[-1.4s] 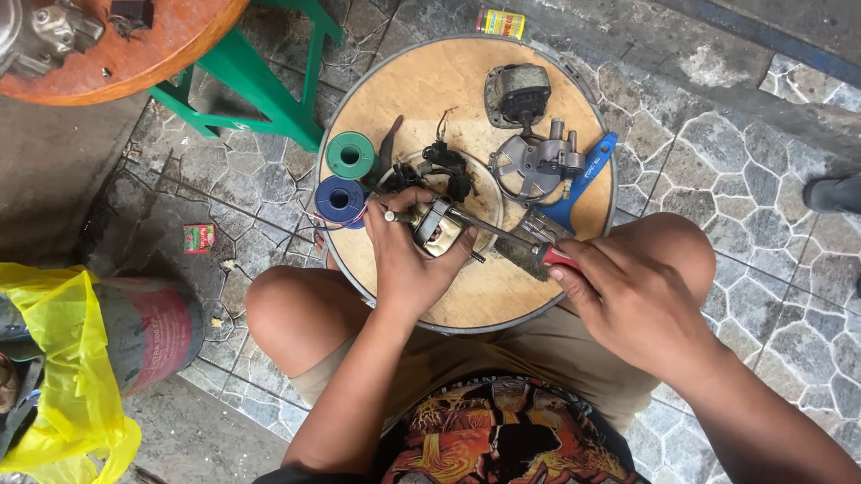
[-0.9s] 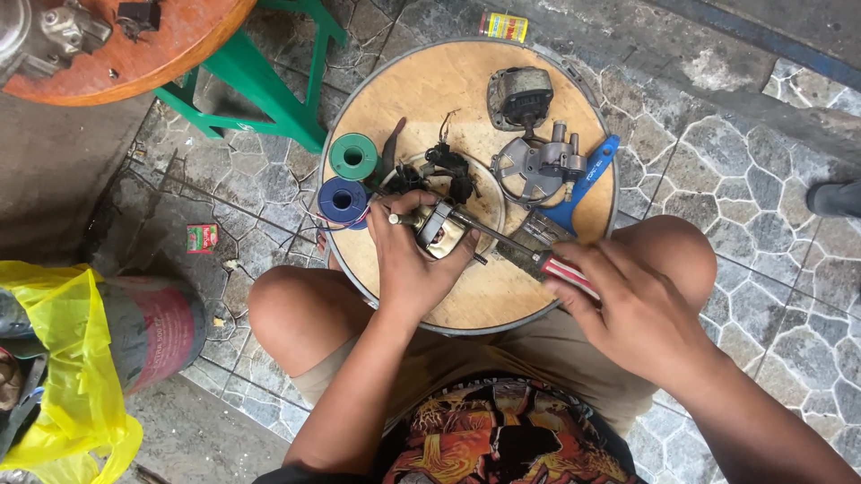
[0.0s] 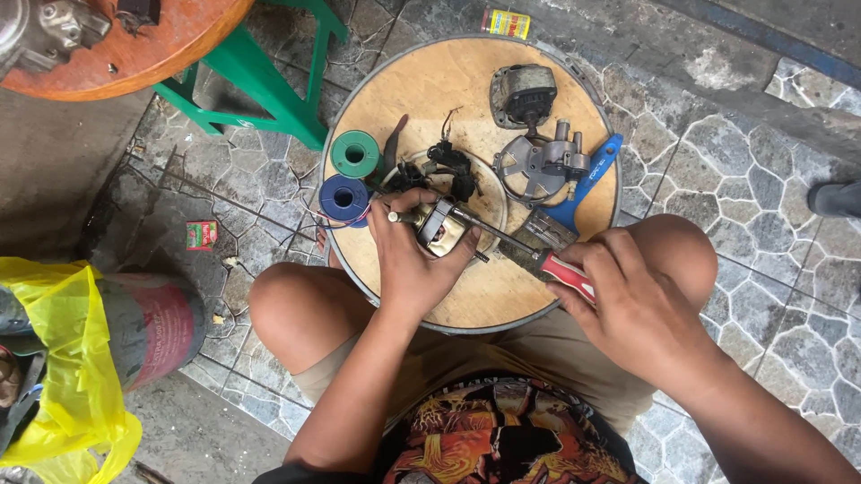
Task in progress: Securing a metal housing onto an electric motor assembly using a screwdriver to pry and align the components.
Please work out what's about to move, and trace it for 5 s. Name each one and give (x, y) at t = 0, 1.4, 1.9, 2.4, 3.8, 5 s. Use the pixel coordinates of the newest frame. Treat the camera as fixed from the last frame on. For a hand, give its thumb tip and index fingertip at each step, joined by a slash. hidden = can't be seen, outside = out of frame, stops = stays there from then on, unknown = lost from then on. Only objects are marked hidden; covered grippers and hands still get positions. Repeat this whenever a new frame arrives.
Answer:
metal electric motor with shaft and cable: (441, 227) (440, 226) (441, 228) (442, 228) (439, 229) (462, 264)
red-handled screwdriver: (537, 255) (535, 252) (537, 253) (536, 254) (536, 258) (507, 240)
left hand: (473, 231)/(430, 199) (474, 232)/(428, 200) (475, 233)/(429, 200) (474, 232)/(429, 202) (472, 236)/(432, 201) (464, 310)/(413, 231)
right hand: (556, 292)/(574, 255) (551, 285)/(571, 260) (551, 284)/(573, 266) (550, 280)/(554, 247) (550, 287)/(554, 254) (474, 300)/(471, 209)

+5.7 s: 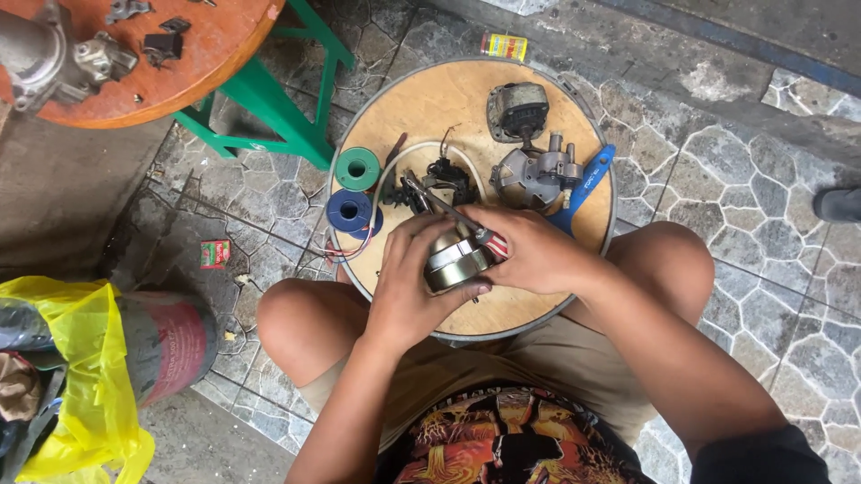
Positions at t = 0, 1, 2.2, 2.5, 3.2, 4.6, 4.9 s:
metal electric motor with shaft and cable: (455, 257) (446, 251) (456, 241) (463, 240) (461, 234) stops
red-handled screwdriver: (480, 231) (479, 163) (491, 171) stops
small metal screw: hidden hidden (493, 211) (506, 226) (482, 272) (465, 266) (473, 263)
left hand: (485, 290)/(451, 223) (475, 279)/(436, 217) (480, 275)/(442, 210) (484, 267)/(449, 208) (466, 271)/(476, 269) (456, 269)/(458, 259) (469, 281)/(464, 258)
right hand: (475, 282)/(459, 210) (491, 208)/(486, 183) (501, 225)/(495, 204) (511, 237)/(504, 216) (498, 264)/(491, 278) (478, 271)/(476, 262) (488, 263)/(484, 251)

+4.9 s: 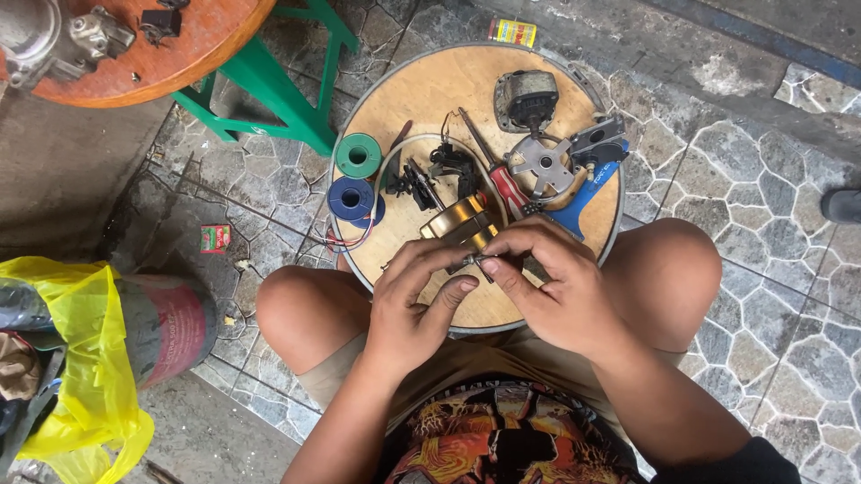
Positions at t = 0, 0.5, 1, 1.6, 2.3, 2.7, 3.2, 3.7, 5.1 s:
small metal screw: (475, 258) (476, 262) (475, 265) (477, 275) (474, 276) (475, 276) (474, 274) (485, 276) (479, 206)
left hand: (470, 277)/(466, 253) (480, 278)/(462, 245) (466, 267)/(469, 260) (465, 278)/(470, 270) (467, 277)/(468, 269) (470, 280)/(471, 269) (469, 278)/(468, 267) (470, 278)/(470, 274) (488, 269)/(481, 263)
right hand: (490, 259)/(487, 247) (491, 261)/(487, 251) (489, 270)/(488, 251) (490, 280)/(488, 270) (495, 279)/(485, 267) (491, 275)/(484, 268) (491, 278)/(483, 268) (499, 283)/(493, 277) (491, 213)/(488, 198)

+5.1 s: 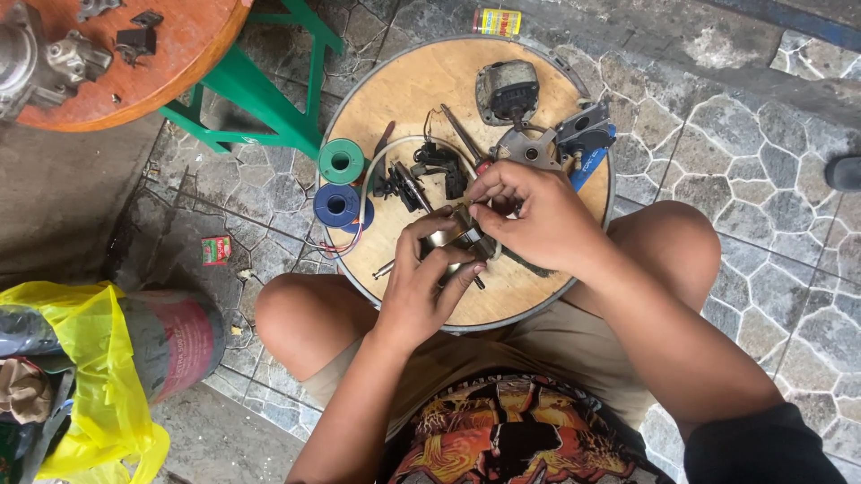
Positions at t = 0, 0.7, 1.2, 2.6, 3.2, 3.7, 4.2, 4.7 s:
left hand: (478, 265)/(470, 260) (481, 268)/(469, 263) (487, 277)/(465, 270) (472, 258)/(444, 217) (468, 254)/(437, 219) stops
right hand: (477, 209)/(473, 194) (478, 221)/(462, 221) (487, 271)/(473, 274) (482, 239)/(473, 237) (473, 235)/(471, 229) (464, 234)/(462, 232) stops

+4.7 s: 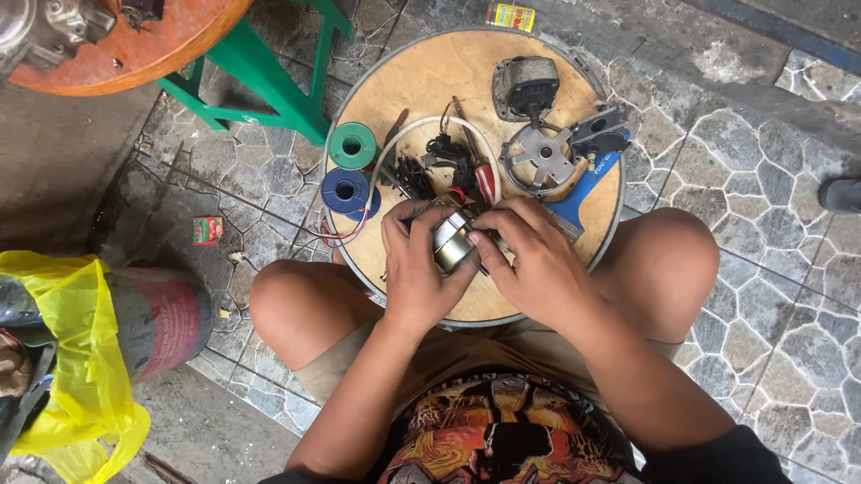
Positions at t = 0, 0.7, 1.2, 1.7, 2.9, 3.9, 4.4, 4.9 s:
left hand: (476, 245)/(449, 212) (476, 252)/(440, 211) (472, 252)/(430, 211) (476, 252)/(430, 213) (476, 251)/(431, 218) (481, 257)/(437, 194) (474, 252)/(440, 194) (478, 242)/(452, 221)
right hand: (479, 231)/(477, 225) (474, 228)/(464, 200) (450, 210)/(452, 202) (444, 200)/(463, 212) (462, 222)/(442, 196) (444, 205)/(447, 192) (469, 187)/(465, 173) (479, 175)/(471, 158)

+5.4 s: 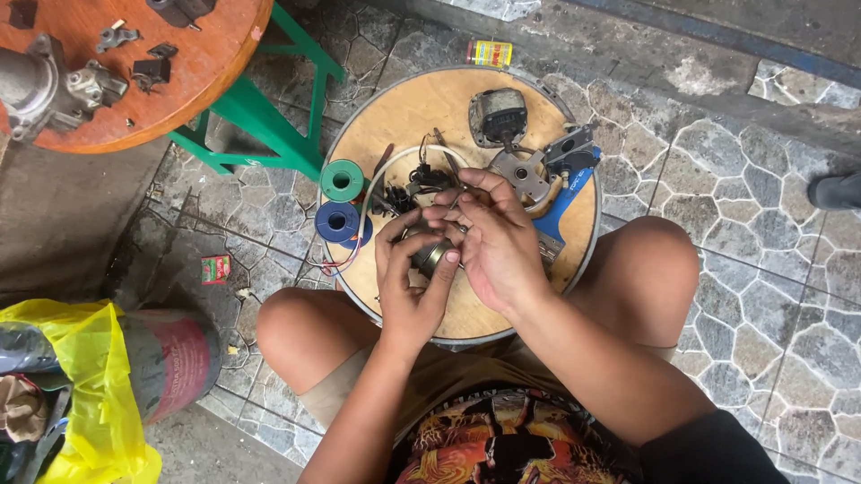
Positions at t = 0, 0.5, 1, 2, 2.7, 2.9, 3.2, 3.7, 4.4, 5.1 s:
small metal screw: (455, 199) (449, 200) (483, 203) hidden hidden hidden hidden hidden hidden hidden
left hand: (452, 252)/(435, 238) (447, 249)/(446, 234) (421, 243)/(415, 236) (419, 243)/(415, 236) (429, 245)/(429, 236) (430, 223)/(436, 213) (439, 220)/(443, 214) (429, 227)/(437, 217) (428, 235)/(431, 226) (464, 280)/(430, 232)
right hand: (464, 197)/(463, 175) (457, 201)/(454, 176) (490, 214)/(493, 196) (463, 234)/(454, 226) (465, 240)/(461, 232) (464, 245)/(464, 237) (464, 247)/(460, 245) (461, 248)/(455, 242) (457, 252)/(449, 248) (450, 248)/(446, 244)

